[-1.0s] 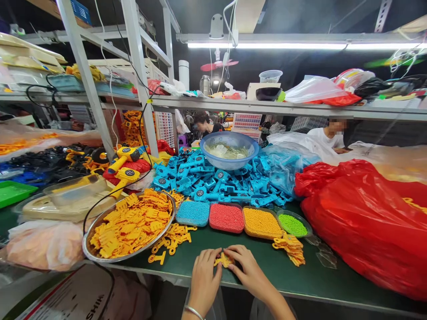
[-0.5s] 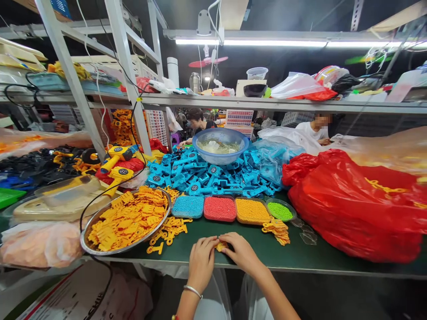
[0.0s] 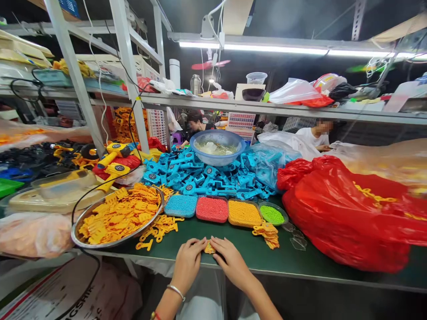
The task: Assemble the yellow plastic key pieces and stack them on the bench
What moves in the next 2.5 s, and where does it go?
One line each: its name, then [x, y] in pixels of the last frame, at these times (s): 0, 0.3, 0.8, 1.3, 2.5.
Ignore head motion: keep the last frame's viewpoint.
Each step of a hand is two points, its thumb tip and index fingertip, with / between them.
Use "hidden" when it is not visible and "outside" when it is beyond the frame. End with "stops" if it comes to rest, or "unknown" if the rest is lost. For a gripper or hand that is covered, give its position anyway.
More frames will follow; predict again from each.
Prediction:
left hand: [199, 249]/[210, 240] [202, 255]/[211, 241] [200, 259]/[211, 244] [203, 256]/[211, 244] [224, 300]/[229, 291]
right hand: [215, 255]/[208, 240] [212, 262]/[208, 240] [212, 266]/[210, 246] [220, 260]/[207, 249] [225, 268]/[209, 250]

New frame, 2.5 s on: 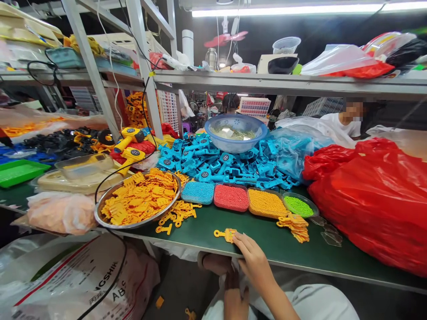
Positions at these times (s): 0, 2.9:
left hand: [244, 287]/[248, 278] [230, 290]/[231, 284]

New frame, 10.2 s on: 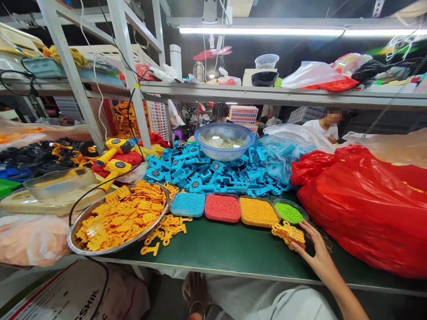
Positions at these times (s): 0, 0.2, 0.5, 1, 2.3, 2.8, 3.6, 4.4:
yellow slotted key body: hidden hidden hidden hidden [219, 246] [230, 238] stops
yellow ring-ended key handle: hidden hidden hidden hidden hidden hidden [186, 229] [221, 242]
right hand: [294, 241]/[297, 224] [294, 241]/[298, 224] [294, 241]/[300, 223] [301, 240]/[304, 223] [270, 259]/[264, 251] [232, 249]/[232, 244] stops

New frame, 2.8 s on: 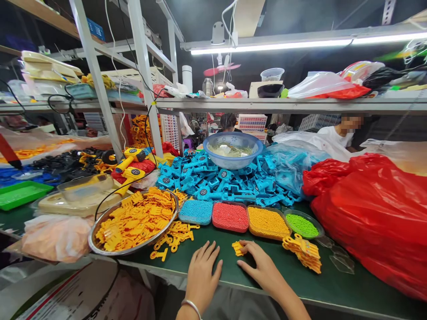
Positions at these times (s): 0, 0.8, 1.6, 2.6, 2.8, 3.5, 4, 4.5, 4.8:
yellow ring-ended key handle: hidden [194, 235] [229, 251] [231, 253] [234, 260] [243, 261] [240, 257] stops
left hand: [219, 259]/[221, 247] [197, 238]/[195, 233] [232, 247]/[233, 239] [236, 248]/[234, 241] [238, 249]/[234, 247] [236, 251]/[237, 256] [238, 248]/[240, 250] stops

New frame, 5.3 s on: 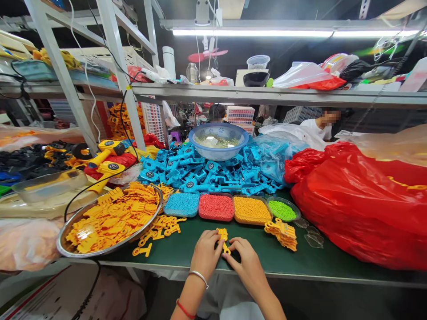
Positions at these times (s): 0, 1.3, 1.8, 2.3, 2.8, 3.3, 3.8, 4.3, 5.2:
yellow slotted key body: [222, 235] [220, 235] [222, 244] [221, 245] [214, 244] [209, 246] [209, 246] [212, 243] [217, 245]
yellow ring-ended key handle: [225, 248] [217, 245] [215, 245] hidden hidden hidden hidden hidden hidden
left hand: [222, 239]/[225, 240] [216, 237]/[216, 238] [213, 241]/[222, 242] [218, 252]/[219, 248] [212, 250]/[213, 248] [210, 251]/[212, 248] [210, 250]/[212, 247] [213, 251]/[214, 248] [214, 251]/[214, 249]
right hand: [226, 253]/[229, 254] [228, 241]/[215, 231] [226, 249]/[222, 246] [227, 251]/[223, 247] [189, 206]/[190, 205] [181, 206]/[184, 202] [188, 204]/[188, 205] [214, 242]/[211, 244] [222, 210]/[220, 212]

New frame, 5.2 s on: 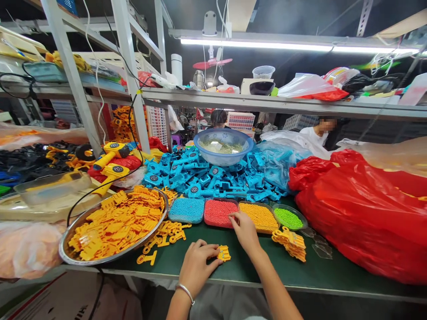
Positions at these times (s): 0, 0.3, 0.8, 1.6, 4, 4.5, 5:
right hand: [230, 217]/[227, 219] [218, 213]/[221, 213] [223, 214]/[224, 213] [222, 214]/[224, 216] unknown

